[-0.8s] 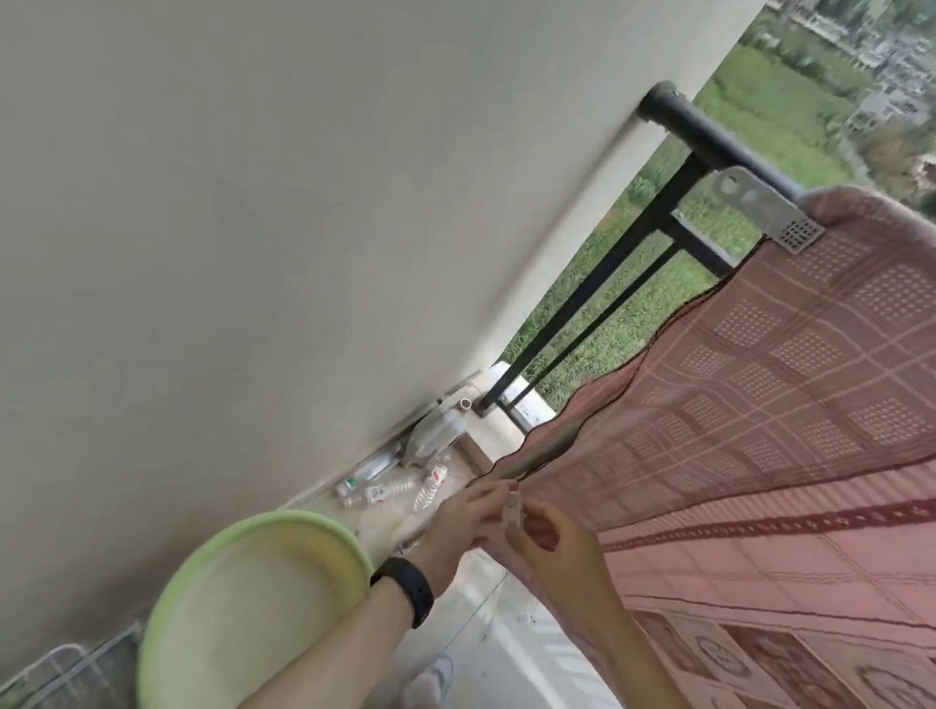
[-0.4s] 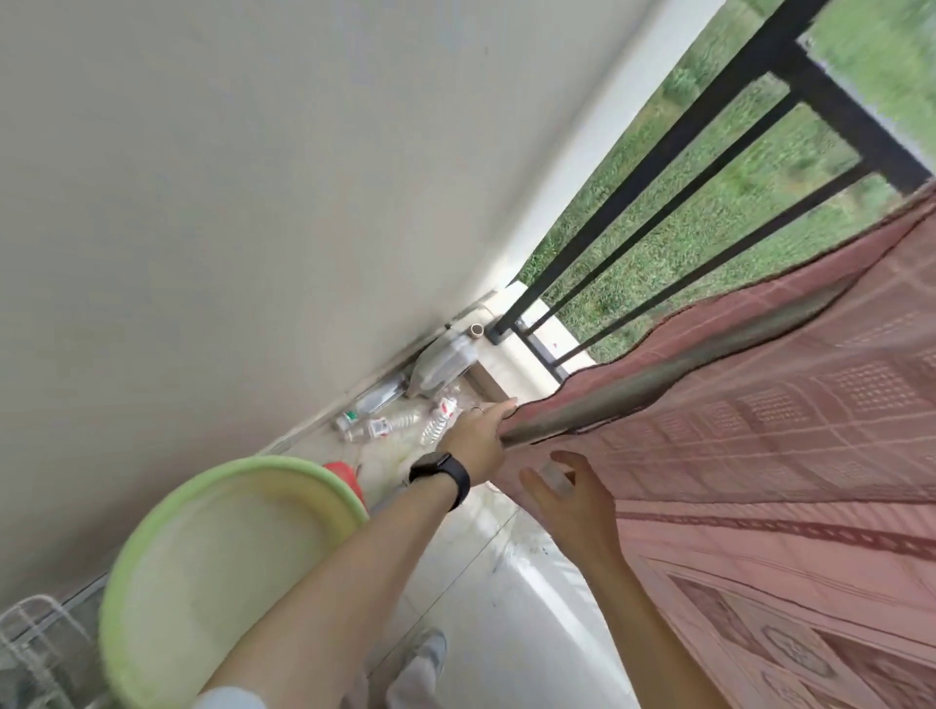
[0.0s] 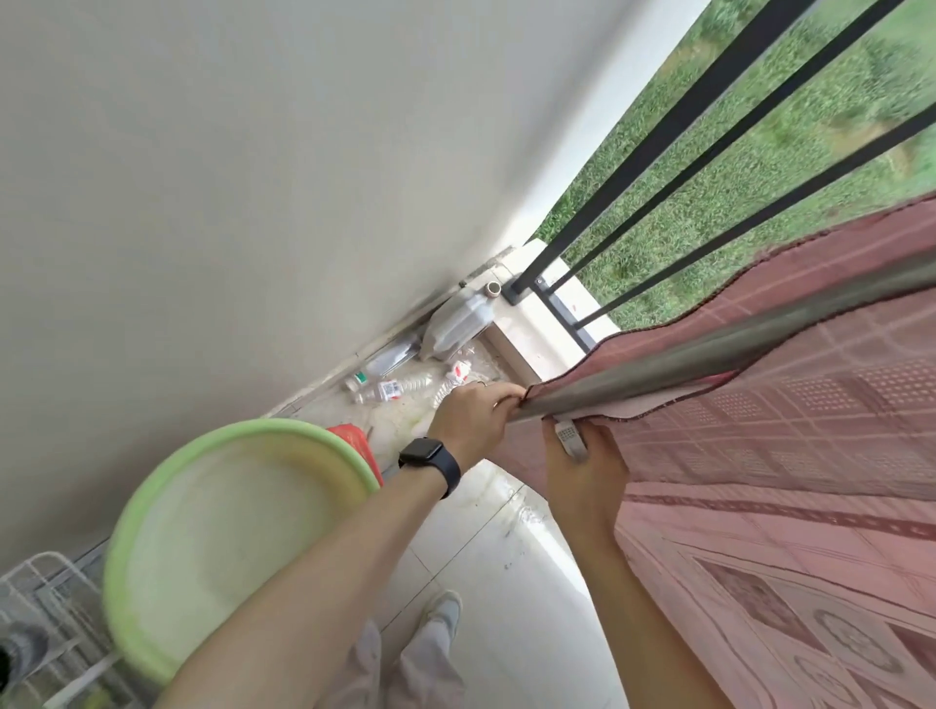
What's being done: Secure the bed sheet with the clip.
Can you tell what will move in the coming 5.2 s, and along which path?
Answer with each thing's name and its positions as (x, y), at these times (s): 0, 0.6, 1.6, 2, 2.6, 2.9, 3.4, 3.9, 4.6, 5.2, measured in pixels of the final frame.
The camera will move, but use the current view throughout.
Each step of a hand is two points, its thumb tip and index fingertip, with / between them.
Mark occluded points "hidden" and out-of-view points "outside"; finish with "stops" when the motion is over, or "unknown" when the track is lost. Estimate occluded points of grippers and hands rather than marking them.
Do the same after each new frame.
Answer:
pink patterned bed sheet: (782, 490) (744, 504) (769, 500) (759, 516) (761, 505) (749, 505) (747, 513) (749, 504) (741, 506) (741, 508)
gray plastic clip: (570, 439) (528, 441) (545, 448) (521, 448) (492, 426) (489, 431) (502, 436) (510, 437) (500, 437) (443, 429)
left hand: (512, 395)/(526, 396) (479, 402)/(492, 406) (508, 425)/(522, 362) (492, 401)/(491, 404) (480, 412)/(488, 408) (476, 417)/(472, 408) (476, 430)/(466, 437) (479, 446)/(485, 431) (444, 425)/(451, 416) (468, 405)/(473, 409)
right hand: (550, 421)/(554, 432) (503, 423)/(500, 429) (516, 418)/(513, 415) (502, 427)/(496, 417) (511, 427)/(514, 407) (510, 438)/(499, 420) (508, 436)/(501, 428) (500, 427)/(503, 429) (510, 435)/(500, 435) (443, 434)/(455, 430)

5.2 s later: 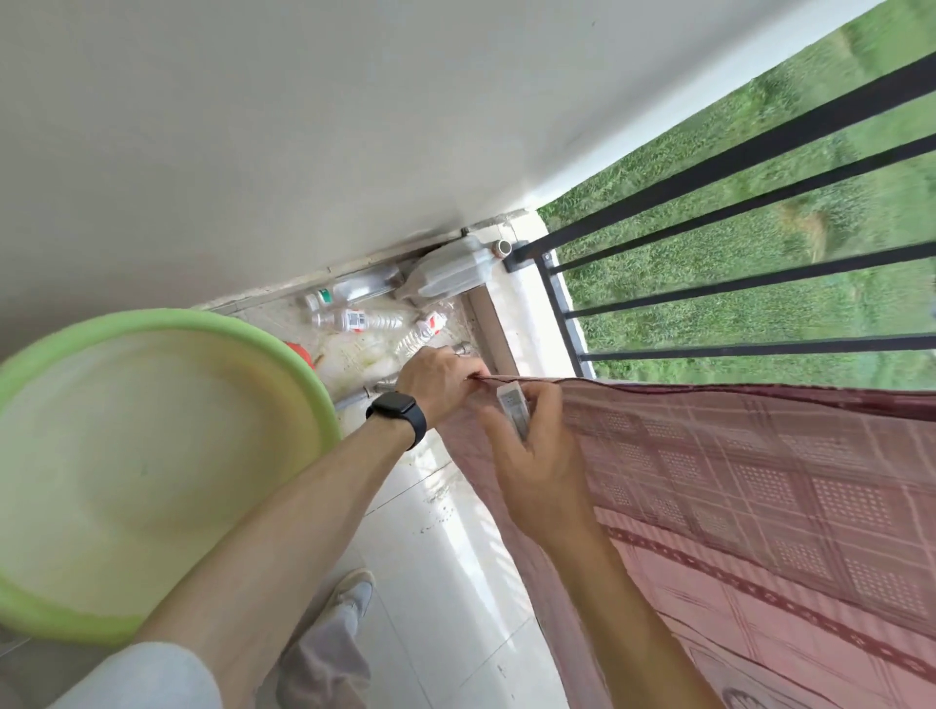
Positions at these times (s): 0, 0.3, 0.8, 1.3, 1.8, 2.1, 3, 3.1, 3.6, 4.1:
pink patterned bed sheet: (739, 556) (728, 547) (713, 541) (710, 541) (677, 533) (692, 546) (767, 556) stops
gray plastic clip: (513, 408) (485, 397) (506, 381) (454, 383) (442, 378) (465, 372) (474, 378) stops
left hand: (486, 373)/(486, 378) (476, 370)/(475, 378) (499, 418)/(493, 394) (461, 389)/(455, 388) (440, 391)/(440, 366) (459, 382)/(460, 360) (398, 552)/(421, 482) (421, 588)/(445, 512) outside unknown
right hand: (489, 408)/(504, 407) (465, 398)/(473, 373) (490, 378)/(503, 396) (511, 406)/(506, 393) (509, 384)/(498, 391) (507, 382)/(497, 391) (502, 562)/(488, 526) (533, 625)/(514, 578) outside unknown

